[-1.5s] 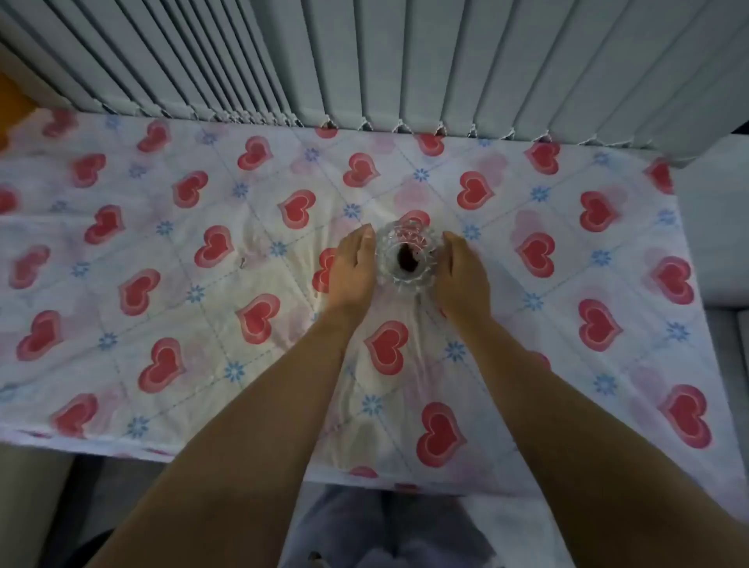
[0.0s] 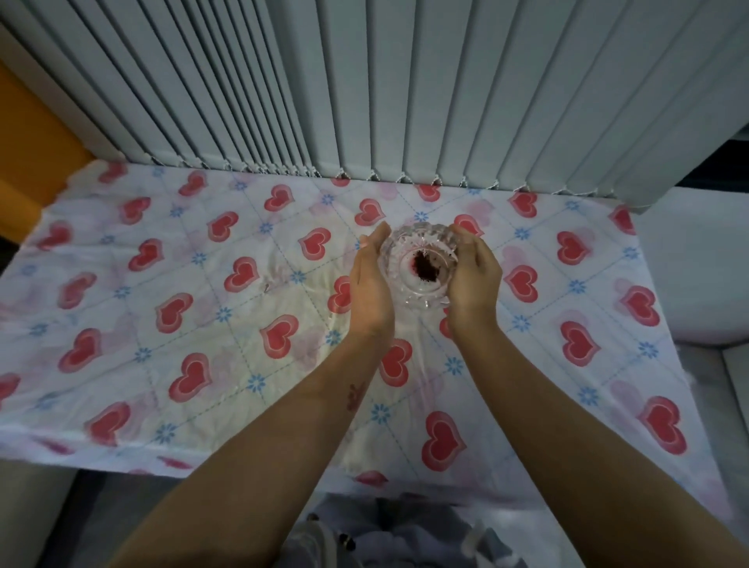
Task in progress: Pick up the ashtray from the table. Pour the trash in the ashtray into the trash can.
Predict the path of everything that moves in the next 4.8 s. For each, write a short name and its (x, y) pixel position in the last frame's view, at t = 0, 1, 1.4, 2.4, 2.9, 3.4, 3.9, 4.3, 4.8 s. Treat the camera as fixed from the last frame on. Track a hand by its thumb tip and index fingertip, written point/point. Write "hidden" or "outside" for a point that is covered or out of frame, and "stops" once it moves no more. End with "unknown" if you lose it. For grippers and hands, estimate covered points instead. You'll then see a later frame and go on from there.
clear cut-glass ashtray: (419, 265) (268, 370) outside outside outside outside outside outside outside
clump of dark brown trash: (425, 266) (271, 372) outside outside outside outside outside outside hidden
left hand: (374, 237)/(394, 221) (210, 360)/(226, 333) outside outside outside outside outside outside outside
right hand: (465, 241)/(452, 230) (294, 329)/(273, 314) outside/(5, 561) outside outside outside outside outside outside

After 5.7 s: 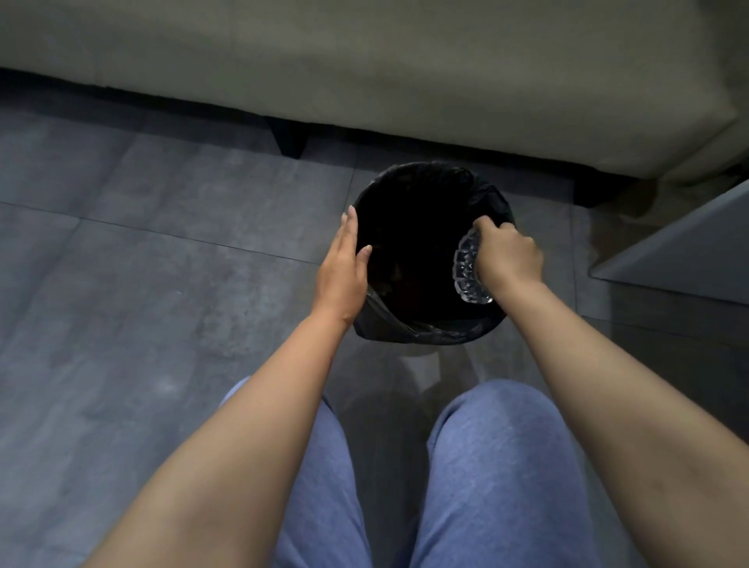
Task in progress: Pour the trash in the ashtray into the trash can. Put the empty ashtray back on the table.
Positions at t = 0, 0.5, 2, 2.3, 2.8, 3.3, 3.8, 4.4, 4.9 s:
clear cut-glass ashtray: (474, 265) (463, 258) (471, 222) outside hidden hidden hidden hidden hidden
left hand: (366, 246)/(348, 207) (349, 257)/(328, 223) (410, 158)/(456, 168) outside unknown
right hand: (500, 245)/(485, 221) (502, 232)/(486, 221) (538, 195)/(512, 178) outside unknown

